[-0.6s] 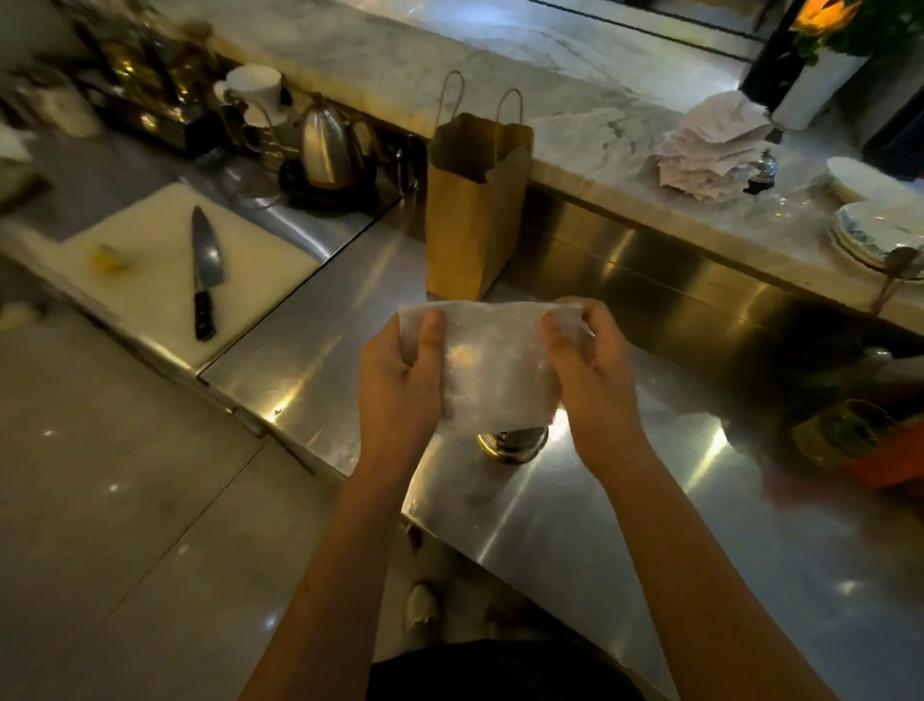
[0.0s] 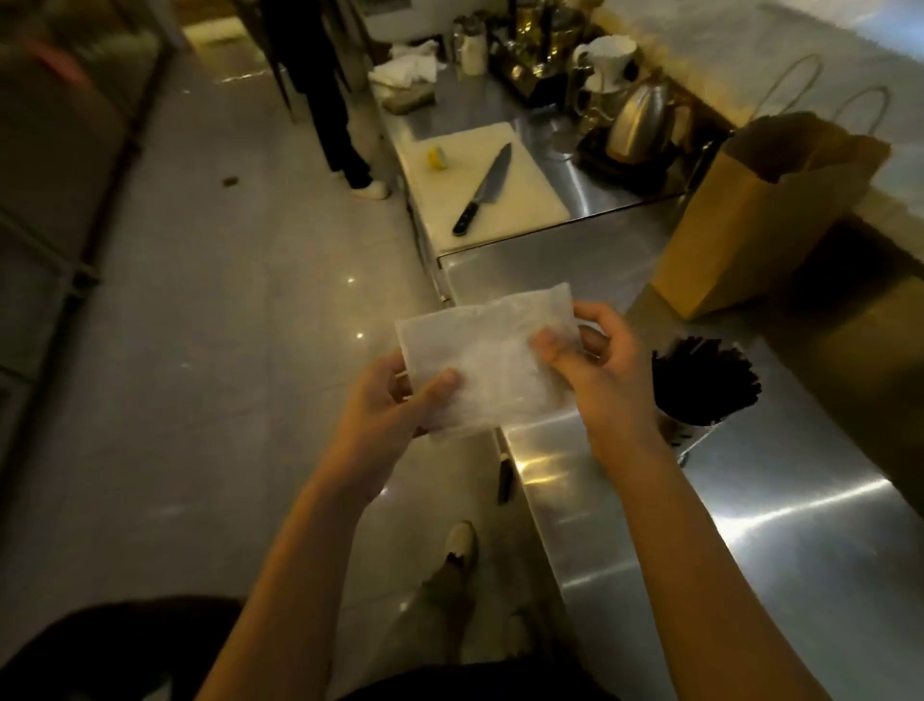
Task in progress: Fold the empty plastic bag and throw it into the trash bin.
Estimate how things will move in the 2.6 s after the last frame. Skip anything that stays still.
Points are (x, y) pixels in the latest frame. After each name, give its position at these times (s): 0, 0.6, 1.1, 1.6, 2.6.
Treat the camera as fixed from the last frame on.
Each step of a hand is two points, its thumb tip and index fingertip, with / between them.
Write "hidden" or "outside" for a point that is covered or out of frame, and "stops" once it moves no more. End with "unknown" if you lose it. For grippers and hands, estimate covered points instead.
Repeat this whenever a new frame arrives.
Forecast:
folded translucent plastic bag: (491, 358) outside outside outside outside
left hand: (448, 381)/(454, 367) outside outside outside outside
right hand: (527, 338)/(541, 314) (27, 603)/(25, 561) outside outside (137, 684)/(143, 673)

